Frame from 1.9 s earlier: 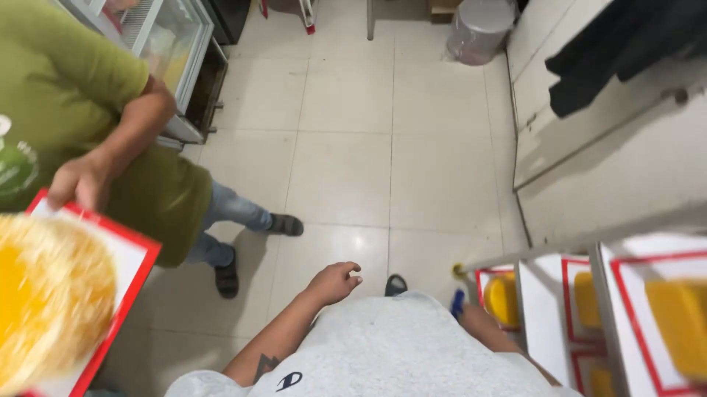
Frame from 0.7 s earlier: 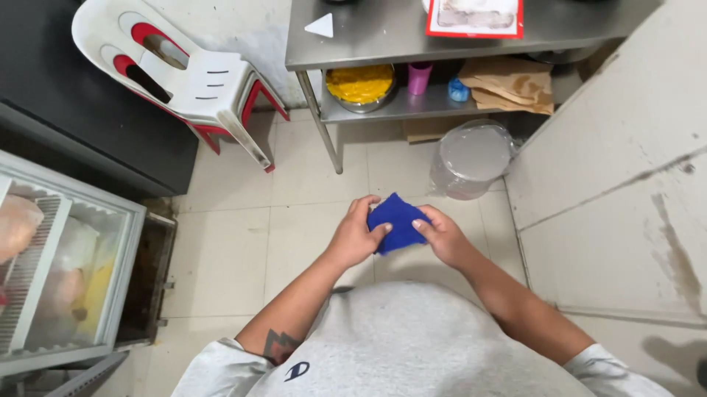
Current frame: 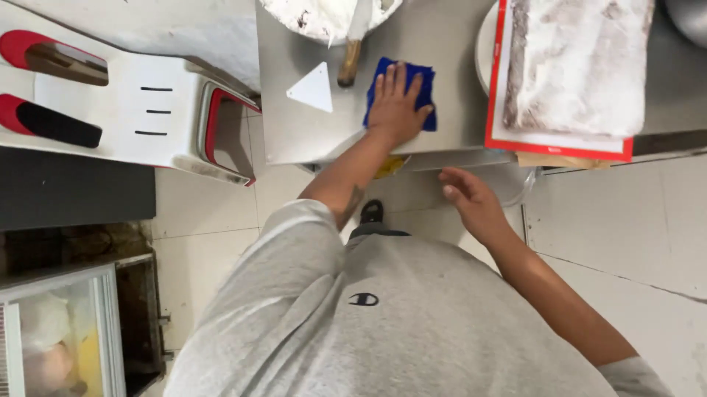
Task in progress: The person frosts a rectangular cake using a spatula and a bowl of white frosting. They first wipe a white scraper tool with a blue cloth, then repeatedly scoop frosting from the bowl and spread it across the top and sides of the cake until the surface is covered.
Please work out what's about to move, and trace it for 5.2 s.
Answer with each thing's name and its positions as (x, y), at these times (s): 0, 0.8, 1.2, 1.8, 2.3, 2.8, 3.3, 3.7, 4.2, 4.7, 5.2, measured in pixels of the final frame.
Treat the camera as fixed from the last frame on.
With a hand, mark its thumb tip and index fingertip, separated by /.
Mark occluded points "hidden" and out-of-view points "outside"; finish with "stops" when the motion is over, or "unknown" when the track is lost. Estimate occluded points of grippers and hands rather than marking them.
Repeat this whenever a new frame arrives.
blue cloth: (402, 94) (270, 140) (266, 133) (280, 115) (253, 134) (273, 131) (264, 137) (314, 165) (269, 132) (274, 134) (298, 97)
white triangular scraper: (314, 89) (313, 89) (330, 134) (311, 137) (296, 137) (320, 144) (316, 132) (307, 117) (304, 114) (301, 112) (403, 147)
left hand: (430, 109)/(421, 75) (277, 158)/(283, 133) (248, 130)/(247, 111) (276, 95)/(264, 93) (224, 105)/(246, 105) (262, 110)/(264, 107) (233, 113)/(258, 112) (286, 123)/(284, 111) (273, 154)/(260, 125) (278, 162)/(274, 135) (315, 98)/(282, 77)
right hand: (448, 190)/(446, 172) (316, 123)/(306, 95) (341, 142)/(328, 132) (297, 137)/(290, 132) (297, 128)/(291, 127) (294, 136)/(285, 137) (310, 126)/(298, 130) (301, 115)/(285, 113) (292, 116)/(274, 125) (295, 116)/(281, 122) (402, 136)/(387, 142)

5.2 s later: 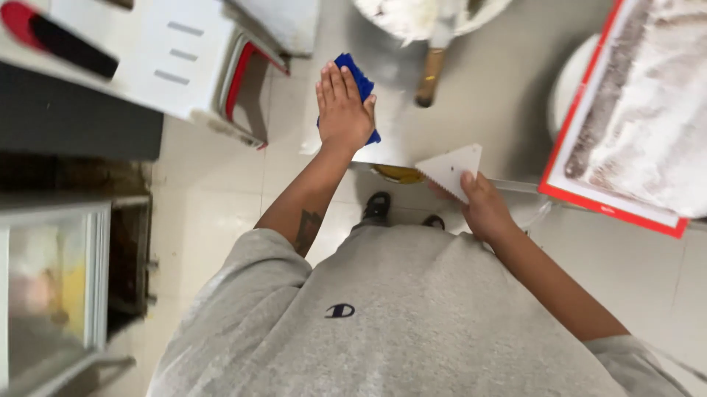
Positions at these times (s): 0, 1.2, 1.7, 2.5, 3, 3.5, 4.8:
blue cloth: (356, 90) (420, 134) (421, 138) (389, 134) (384, 118) (378, 106) (370, 113)
white triangular scraper: (453, 170) (557, 253) (489, 200) (422, 139) (410, 147) (407, 151) (521, 33)
wooden-handled metal spatula: (439, 46) (439, 46) (439, 46) (439, 46) (439, 46) (439, 46) (463, 17)
left hand: (373, 96)/(343, 65) (422, 146)/(418, 118) (415, 138)/(421, 120) (390, 146)/(391, 124) (378, 92)/(365, 80) (380, 95)/(372, 106) (479, 93)/(448, 49)
right hand: (466, 168)/(443, 165) (573, 257)/(561, 253) (508, 211)/(490, 202) (438, 147)/(427, 137) (425, 158)/(413, 153) (428, 158)/(417, 152) (502, 101)/(498, 94)

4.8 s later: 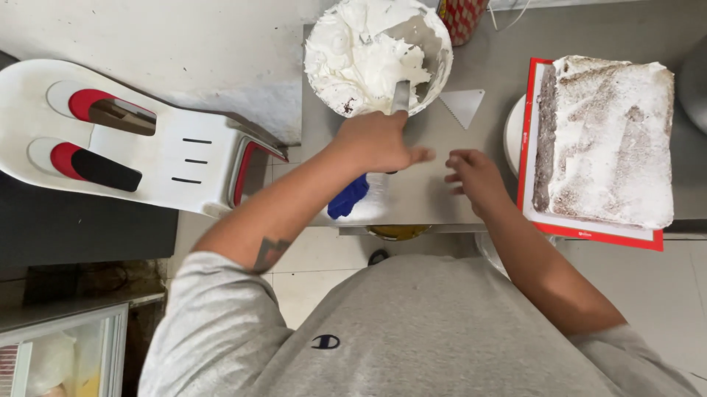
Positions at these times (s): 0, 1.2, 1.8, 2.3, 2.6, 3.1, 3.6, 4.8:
wooden-handled metal spatula: (400, 105) (342, 65) (303, 45) (304, 35) (298, 38) (296, 41) (309, 57) (331, 63)
left hand: (424, 156)/(394, 128) (320, 88)/(325, 68) (287, 53)/(291, 41) (281, 53)/(289, 39) (276, 54)/(281, 42) (277, 59)/(278, 46) (291, 71)/(288, 70) (314, 72)/(312, 70)
right hand: (453, 158)/(450, 153) (647, 229)/(632, 204) (643, 228)/(627, 208) (645, 225)/(630, 209) (647, 224)/(631, 209) (645, 225)/(629, 208) stops

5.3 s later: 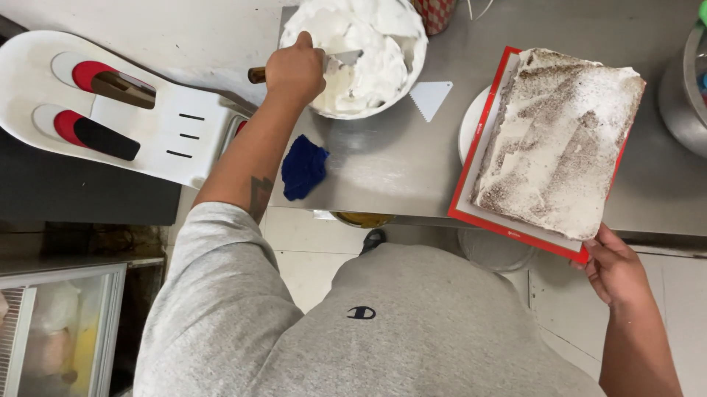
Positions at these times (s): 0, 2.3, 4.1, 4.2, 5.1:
wooden-handled metal spatula: (329, 62) (256, 22) hidden hidden (278, 19)
metal bowl of white frosting: (356, 53) (329, 73) (345, 82) (345, 80) (357, 69)
left hand: (308, 76)/(314, 66) (227, 21)/(240, 22) unknown
right hand: (587, 236)/(580, 218) (407, 91)/(415, 100) (403, 73)/(410, 76) (402, 71)/(408, 72) (422, 76)/(428, 85)

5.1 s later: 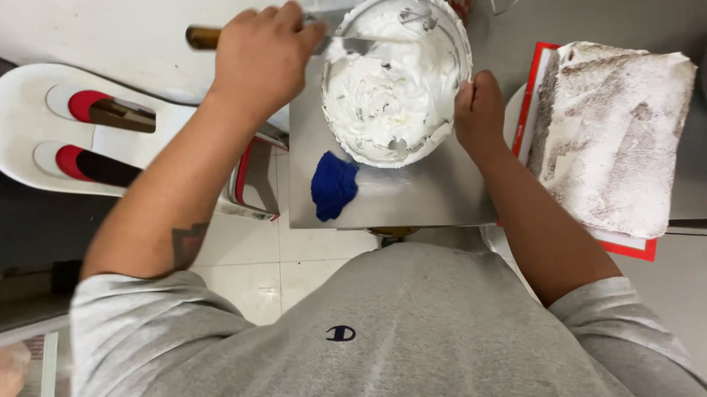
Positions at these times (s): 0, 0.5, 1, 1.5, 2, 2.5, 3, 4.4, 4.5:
wooden-handled metal spatula: (328, 44) (349, 70) (379, 128) (370, 123) (356, 135) (550, 112) (595, 197) (551, 111) (550, 123)
metal bowl of white frosting: (395, 82) (397, 71) (402, 68) (398, 85) (393, 95) stops
left hand: (297, 44)/(308, 37) (334, 94)/(342, 76) (366, 148)/(375, 130) (357, 143)/(360, 127) (347, 153)/(344, 134) (522, 124)/(537, 105) (557, 209)/(586, 200) (510, 135)/(539, 117) (511, 144)/(540, 125)
right hand: (465, 83)/(472, 92) (459, 94)/(467, 100) (449, 106)/(453, 115) (445, 134)/(437, 138) (490, 173)/(485, 175) (684, 221)/(676, 218) (653, 232)/(633, 219) (695, 233)/(675, 219) (693, 231)/(674, 216)

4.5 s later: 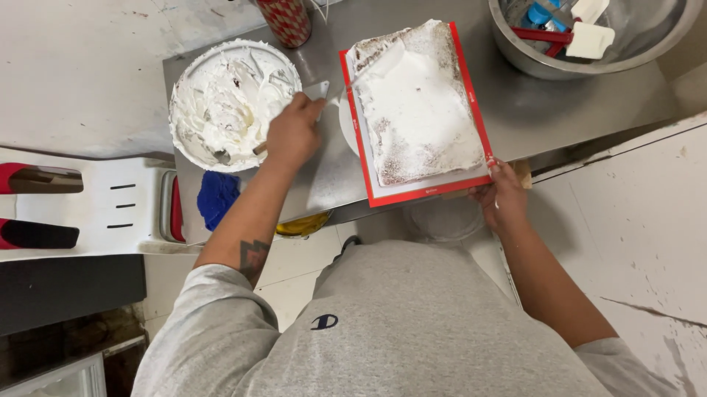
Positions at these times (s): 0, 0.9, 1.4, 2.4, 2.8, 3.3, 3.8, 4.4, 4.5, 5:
wooden-handled metal spatula: (333, 98) (356, 91) (383, 174) (381, 142) (242, 122) (152, 122) (183, 96) (203, 140) (186, 141) (177, 135)
rectangular cake on red-edged board: (414, 107) (415, 104) (418, 105) (419, 98) (420, 96) (413, 92) stops
left hand: (309, 122)/(324, 101) (333, 111)/(352, 97) (349, 175)/(372, 168) (354, 161)/(375, 149) (218, 156)/(224, 136) (124, 134)/(132, 124) (159, 111)/(174, 94) (183, 145)/(197, 135) (169, 146)/(183, 134) (160, 153)/(174, 140)
right hand: (495, 166)/(485, 158) (516, 153)/(501, 146) (529, 140)/(514, 131) (511, 155)/(485, 149) (525, 147)/(509, 141) (412, 170)/(405, 166) (283, 133)/(286, 138) (286, 132)/(289, 135) (286, 131)/(289, 135) (287, 131)/(285, 131)

